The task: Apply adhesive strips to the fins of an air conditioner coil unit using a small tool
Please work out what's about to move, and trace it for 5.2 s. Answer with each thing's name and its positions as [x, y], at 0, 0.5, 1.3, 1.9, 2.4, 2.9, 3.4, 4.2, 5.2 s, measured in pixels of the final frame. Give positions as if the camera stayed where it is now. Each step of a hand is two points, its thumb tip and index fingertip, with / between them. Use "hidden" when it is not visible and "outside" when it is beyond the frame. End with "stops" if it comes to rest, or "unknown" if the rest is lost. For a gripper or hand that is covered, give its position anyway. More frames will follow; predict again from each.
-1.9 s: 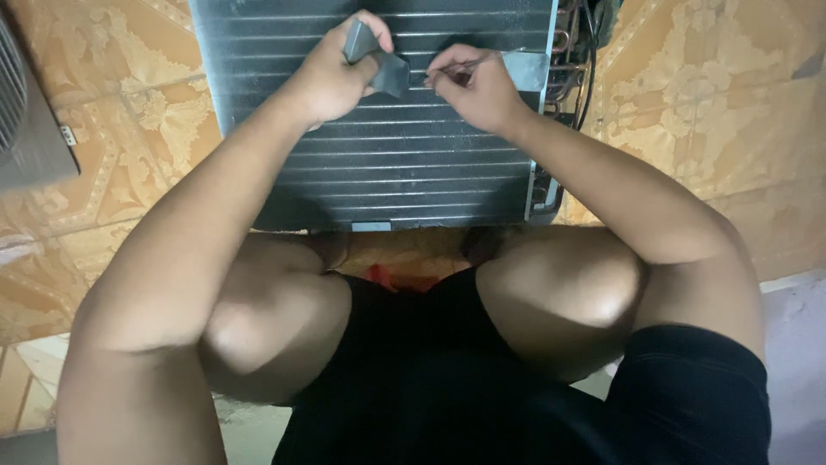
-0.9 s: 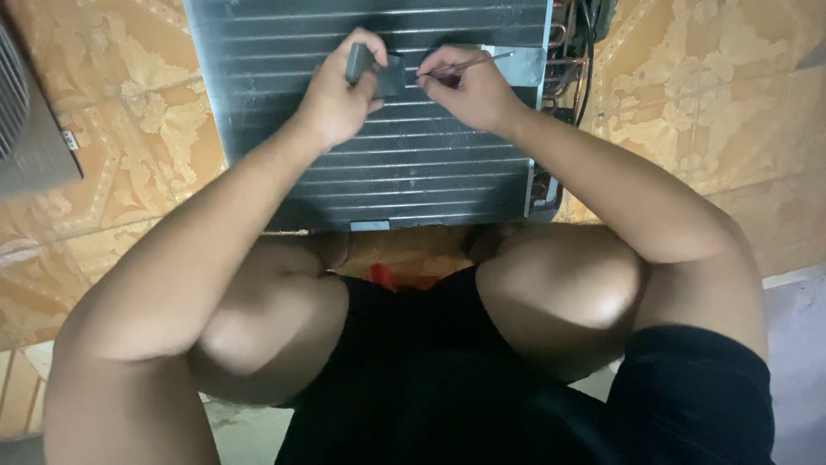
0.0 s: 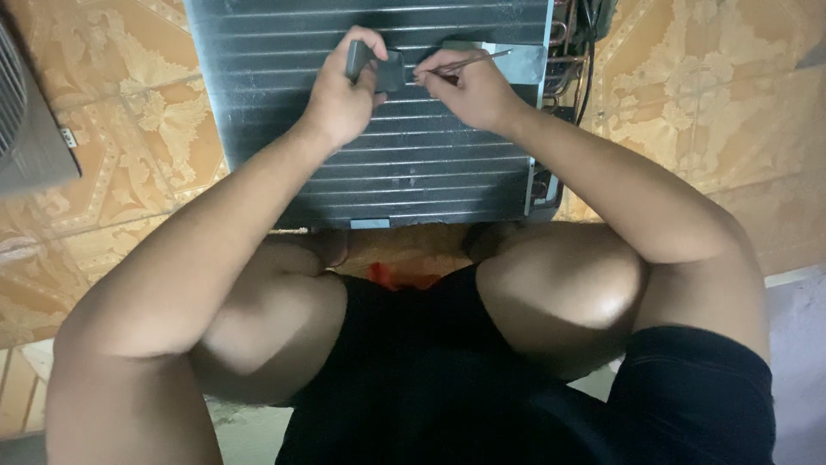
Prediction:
thin metal tweezers: [462, 63] [449, 94] [457, 78] [458, 75] [459, 75] [464, 78] [465, 64] stops

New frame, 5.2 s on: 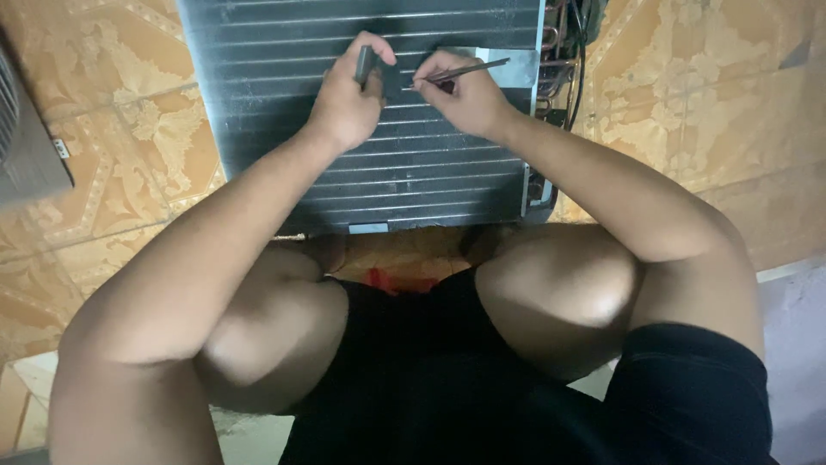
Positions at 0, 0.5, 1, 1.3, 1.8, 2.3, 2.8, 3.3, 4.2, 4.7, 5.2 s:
left hand: [372, 71]/[391, 63] [376, 84]/[393, 55] [384, 91]/[390, 63] [386, 89]/[387, 66] [382, 89]/[382, 72] [386, 91]/[386, 74] [387, 90]/[387, 72] [389, 91]/[389, 75] [387, 96]/[390, 74] [386, 88]/[389, 65] [387, 87]/[390, 66]

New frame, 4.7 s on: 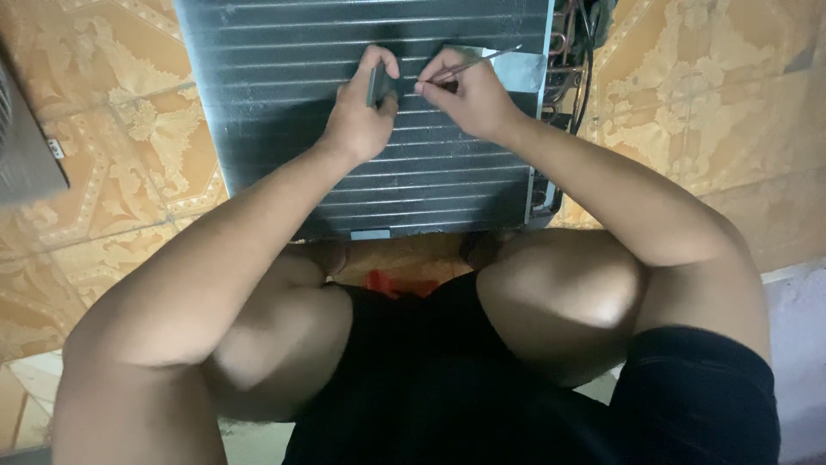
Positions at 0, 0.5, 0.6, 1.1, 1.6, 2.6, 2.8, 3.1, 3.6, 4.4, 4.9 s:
gray flat metal strip: [379, 85] [381, 86] [380, 86] [386, 89] [390, 99] [381, 96] [380, 96] [378, 94] [381, 94] [381, 90] [383, 74]
thin metal tweezers: [466, 66] [461, 72] [458, 72] [462, 80] [459, 109] [461, 103] stops
left hand: [391, 96]/[395, 74] [392, 95]/[396, 74] [391, 94]/[398, 73] [394, 98]/[402, 78] [392, 108]/[396, 92] [385, 107]/[391, 87] [390, 104]/[391, 85] [390, 103]/[391, 86] [394, 104]/[393, 84] [391, 101]/[392, 84] [393, 89]/[401, 69]
right hand: [418, 89]/[421, 83] [416, 94]/[418, 87] [416, 91]/[418, 87] [416, 93]/[422, 94] [422, 107]/[419, 104] [420, 103]/[422, 101] [422, 103]/[423, 103] [420, 104]/[422, 102] [418, 104]/[417, 100] stops

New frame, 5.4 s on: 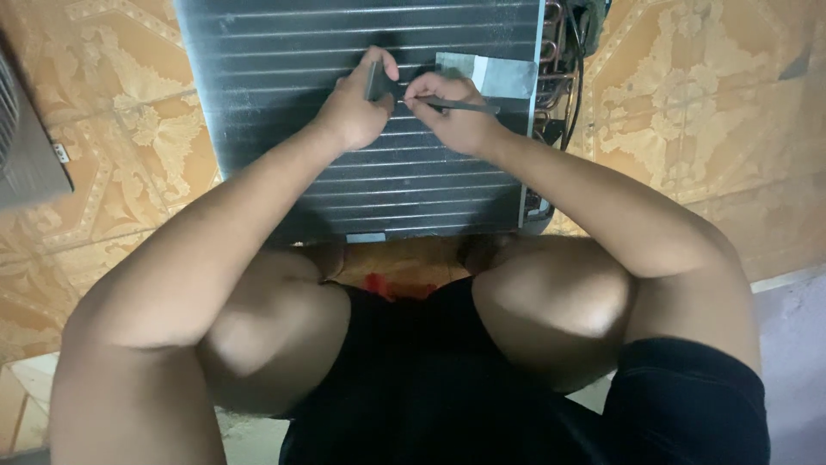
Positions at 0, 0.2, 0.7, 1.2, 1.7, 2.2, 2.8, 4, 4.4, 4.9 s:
gray flat metal strip: [377, 81] [377, 83] [370, 79] [372, 83] [373, 83] [371, 83] [373, 79] [250, 111] [260, 108] [267, 111]
thin metal tweezers: [453, 105] [455, 104] [459, 103] [455, 103] [451, 105] [454, 97] [452, 111] [454, 75] [457, 38] [504, 53]
left hand: [386, 98]/[393, 78] [387, 100]/[393, 79] [382, 90]/[388, 74] [381, 99]/[388, 82] [381, 101]/[389, 80] [381, 99]/[388, 80] [377, 98]/[390, 78] [272, 124]/[248, 110] [278, 123]/[262, 104] [283, 125]/[265, 116]
right hand: [411, 104]/[406, 101] [412, 105]/[407, 102] [409, 103]/[408, 94] [409, 104]/[408, 98] [409, 107]/[407, 98] [405, 104]/[410, 98] [412, 113]/[409, 107] [459, 87]/[470, 100] [467, 71]/[479, 89] [477, 49]/[493, 63]

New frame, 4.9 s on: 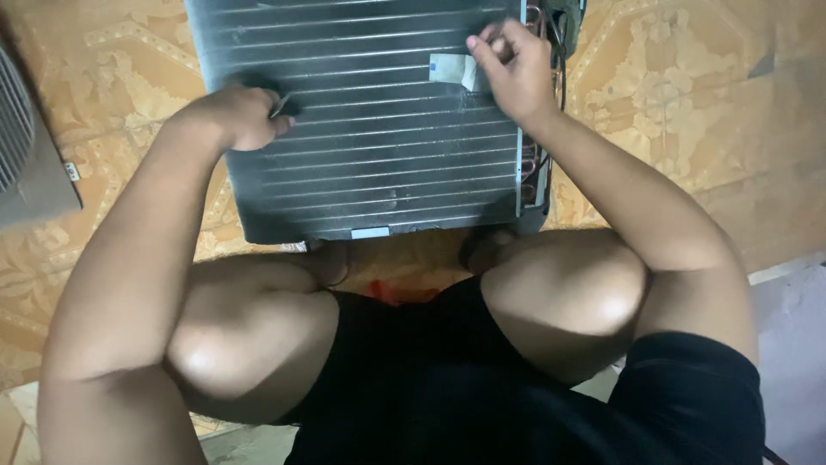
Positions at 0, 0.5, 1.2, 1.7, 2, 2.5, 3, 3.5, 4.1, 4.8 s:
gray flat metal strip: [279, 106] [283, 106] [305, 100] [380, 107] [382, 110] [370, 107] stops
thin metal tweezers: [496, 43] [521, 50] [526, 100] [526, 114] [516, 119] [539, 103] [524, 108] [528, 107] [528, 106] [536, 104]
left hand: [295, 117]/[276, 113] [295, 119]/[278, 119] [317, 114]/[294, 113] [378, 118]/[375, 98] [381, 123]/[371, 109] [370, 120]/[366, 95] [369, 120]/[362, 102] [373, 117]/[366, 99] [368, 119]/[361, 104] [370, 115]/[360, 105]
right hand: [471, 40]/[486, 53] [502, 25]/[485, 55] [508, 89]/[515, 107] [504, 100]/[487, 97] [491, 108]/[482, 98] [516, 94]/[496, 78] [504, 101]/[486, 86] [507, 98]/[485, 88] [498, 99]/[492, 86] [505, 98]/[489, 75]

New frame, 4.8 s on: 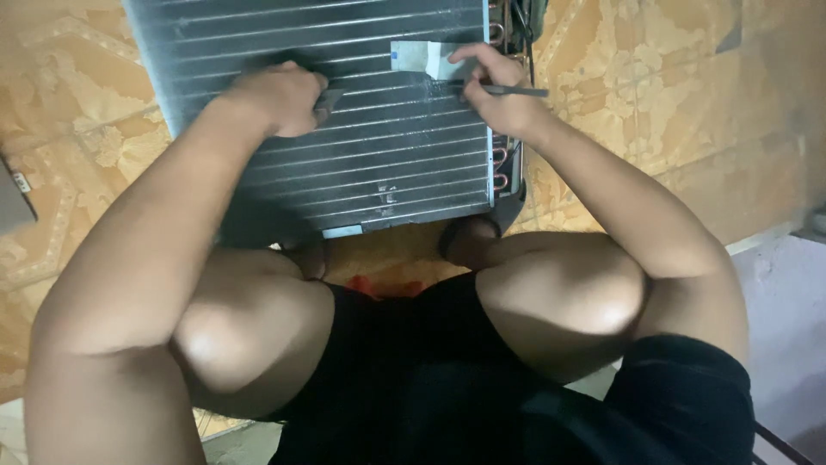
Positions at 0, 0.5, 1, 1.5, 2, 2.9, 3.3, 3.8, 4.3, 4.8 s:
gray flat metal strip: [328, 101] [323, 97] [341, 100] [340, 99] [342, 100] [360, 93] [343, 114] [344, 115] [343, 126] [363, 151]
thin metal tweezers: [501, 90] [495, 89] [507, 84] [501, 88] [499, 83] [417, 68] [404, 47] [418, 17] [402, 8] [402, 8]
bent metal strip with blue mark: [436, 59] [436, 59] [436, 59] [436, 59] [436, 59] [436, 59] [436, 59] [436, 59] [425, 78] [507, 52]
left hand: [329, 110]/[320, 99] [320, 110]/[315, 96] [341, 111]/[337, 85] [337, 113]/[333, 90] [337, 112]/[331, 92] [372, 67]/[366, 29] [335, 93]/[352, 56] [321, 134]/[366, 87] [320, 112]/[339, 87] [375, 171]/[361, 149]
right hand: [469, 86]/[451, 62] [459, 87]/[457, 81] [470, 93]/[461, 74] [465, 98]/[459, 76] [464, 97]/[458, 78] [430, 80]/[430, 70] [440, 64]/[428, 49] [435, 29]/[434, 3] [431, 84]/[441, 64] [483, 64]/[495, 47]

